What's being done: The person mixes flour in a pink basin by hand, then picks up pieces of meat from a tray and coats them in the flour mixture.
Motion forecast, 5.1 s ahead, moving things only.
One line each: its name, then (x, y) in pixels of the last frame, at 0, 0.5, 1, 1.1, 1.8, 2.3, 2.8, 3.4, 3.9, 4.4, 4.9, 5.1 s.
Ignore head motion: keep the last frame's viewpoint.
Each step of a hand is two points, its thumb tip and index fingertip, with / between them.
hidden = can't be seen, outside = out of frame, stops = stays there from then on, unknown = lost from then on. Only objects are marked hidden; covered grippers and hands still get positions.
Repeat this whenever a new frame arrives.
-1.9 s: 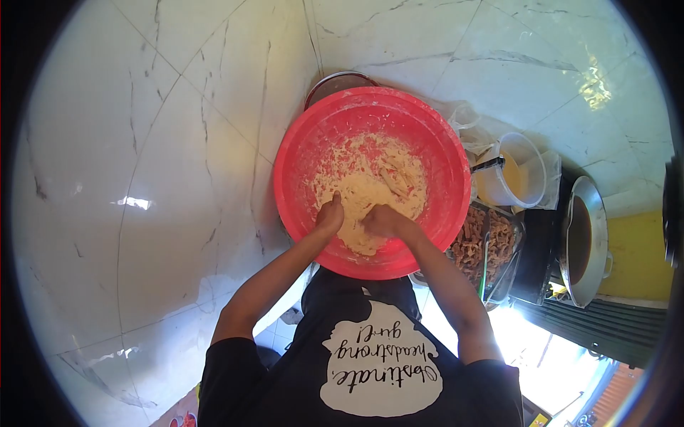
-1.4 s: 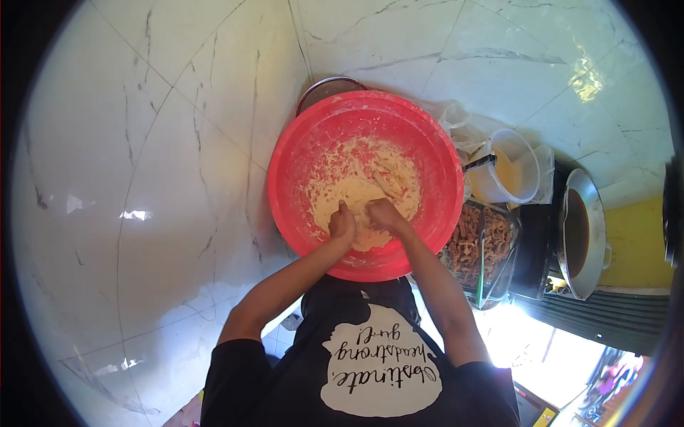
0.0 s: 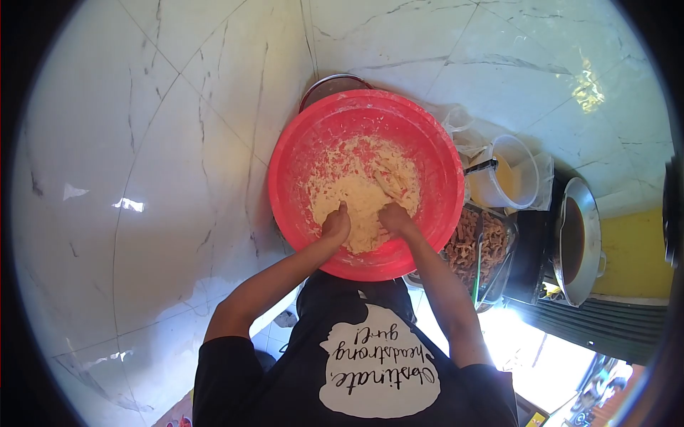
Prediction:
left hand: (344, 200)/(343, 218) (349, 200)/(353, 222) (328, 185)/(335, 201) (325, 186)/(334, 200) (340, 198)/(344, 220) (338, 195)/(346, 214) (339, 198)/(349, 218) (326, 187)/(334, 203) (341, 201)/(359, 213) (341, 198)/(343, 217) (347, 201)/(353, 224) (336, 201)/(342, 217)
right hand: (377, 211)/(379, 219) (372, 207)/(371, 217) (344, 229)/(347, 230) (354, 225)/(356, 226) (368, 213)/(370, 221) (362, 204)/(361, 215) (360, 209)/(363, 215) (342, 219)/(345, 220) (364, 222)/(368, 223) (374, 214)/(377, 218) (368, 209)/(365, 219) (368, 220)/(373, 224)

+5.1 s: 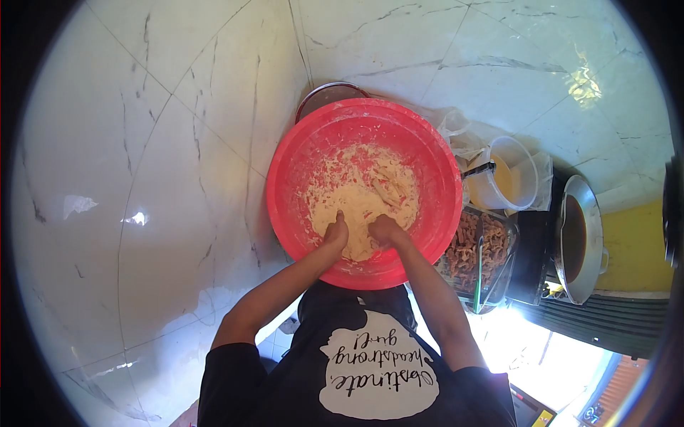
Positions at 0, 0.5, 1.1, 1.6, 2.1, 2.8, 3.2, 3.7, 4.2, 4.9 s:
left hand: (336, 210)/(342, 226) (333, 205)/(341, 222) (333, 208)/(340, 224) (342, 205)/(348, 225) (338, 206)/(351, 222) (319, 199)/(327, 212) (334, 201)/(346, 219) (340, 203)/(358, 220) (336, 210)/(350, 224) (329, 201)/(330, 211)
right hand: (368, 228)/(373, 231) (375, 215)/(379, 226) (374, 214)/(380, 221) (368, 209)/(367, 219) (363, 209)/(360, 219) (361, 214)/(367, 218) (359, 210)/(363, 216) (360, 220)/(363, 231) (367, 224)/(370, 230) (344, 220)/(345, 214)

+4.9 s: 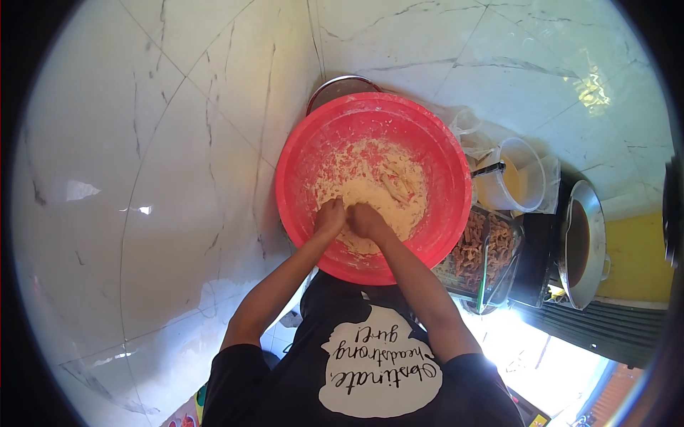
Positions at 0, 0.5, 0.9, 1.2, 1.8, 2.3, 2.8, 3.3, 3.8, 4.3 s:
left hand: (338, 195)/(339, 205) (356, 204)/(369, 215) (350, 200)/(348, 218) (354, 200)/(359, 218) (335, 194)/(344, 210) (354, 204)/(366, 218) (356, 208)/(364, 220) (358, 229)/(359, 216) (346, 217)/(349, 202) (351, 227)/(354, 224)
right hand: (352, 215)/(353, 208) (370, 225)/(373, 226) (387, 214)/(388, 220) (370, 215)/(371, 219) (346, 236)/(351, 237) (364, 212)/(368, 217) (373, 222)/(379, 228) (395, 227)/(395, 219) (395, 218)/(397, 207) (393, 210)/(391, 203)

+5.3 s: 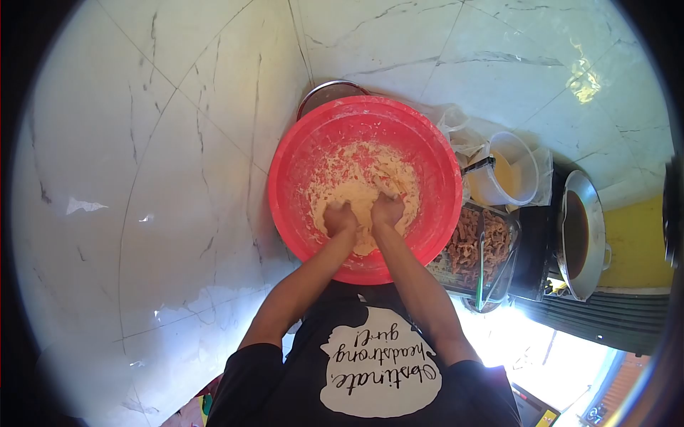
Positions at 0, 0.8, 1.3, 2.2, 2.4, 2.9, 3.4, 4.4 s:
left hand: (352, 201)/(341, 202) (357, 230)/(361, 226) (344, 231)/(348, 227) (363, 191)/(355, 189) (355, 189)/(340, 187) (352, 194)/(341, 197) (341, 187)/(334, 180) (362, 243)/(359, 235)
right hand: (381, 191)/(382, 190) (379, 227)/(382, 221) (374, 216)/(378, 210) (382, 186)/(386, 183) (383, 187)/(394, 185) (379, 184)/(384, 181) (378, 174)/(378, 166) (383, 234)/(384, 223)

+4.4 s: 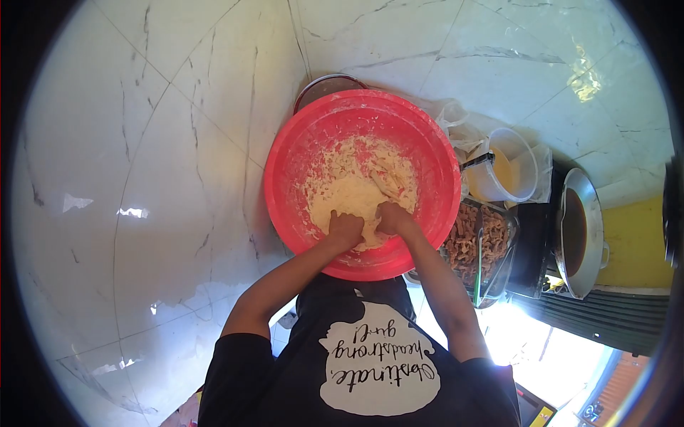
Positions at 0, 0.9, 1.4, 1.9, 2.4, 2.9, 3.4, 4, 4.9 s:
left hand: (359, 239)/(357, 231) (360, 185)/(358, 175) (349, 186)/(345, 188) (352, 191)/(349, 195) (349, 229)/(345, 216) (349, 243)/(347, 233) (344, 242)/(344, 229) (356, 183)/(348, 176) (349, 182)/(339, 184)
right hand: (381, 229)/(382, 219) (389, 196)/(390, 192) (386, 186)/(392, 184) (371, 191)/(373, 189) (374, 229)/(378, 219) (374, 236)/(377, 226) (373, 213)/(385, 215) (387, 184)/(382, 179) (378, 185)/(387, 184)

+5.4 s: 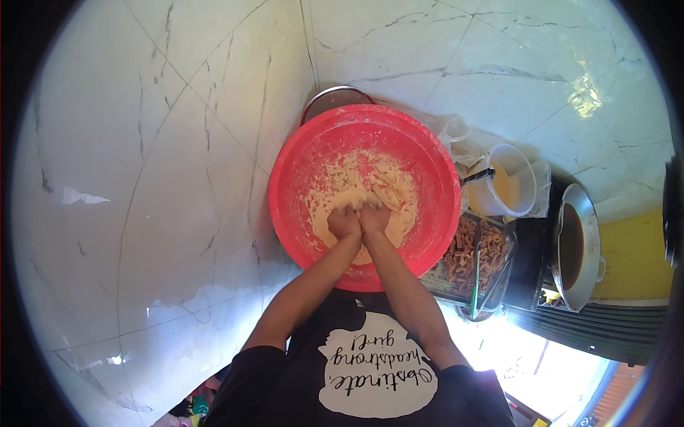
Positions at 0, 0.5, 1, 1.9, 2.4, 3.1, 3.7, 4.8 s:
black metal tongs: (477, 176) (477, 176) (477, 176) (477, 176) (477, 176) (477, 176) (477, 176) (488, 168)
left hand: (349, 202)/(348, 206) (359, 251)/(351, 241) (350, 238)/(346, 229) (352, 199)/(351, 197) (356, 207)/(350, 207) (349, 206)/(341, 206) (329, 189)/(331, 188) (344, 225)/(342, 210)
right hand: (362, 200)/(362, 198) (375, 244)/(376, 234) (378, 237)/(380, 229) (384, 202)/(385, 198) (376, 204)/(377, 204) (369, 202)/(368, 200) (387, 195)/(383, 196) (503, 170)/(513, 164)

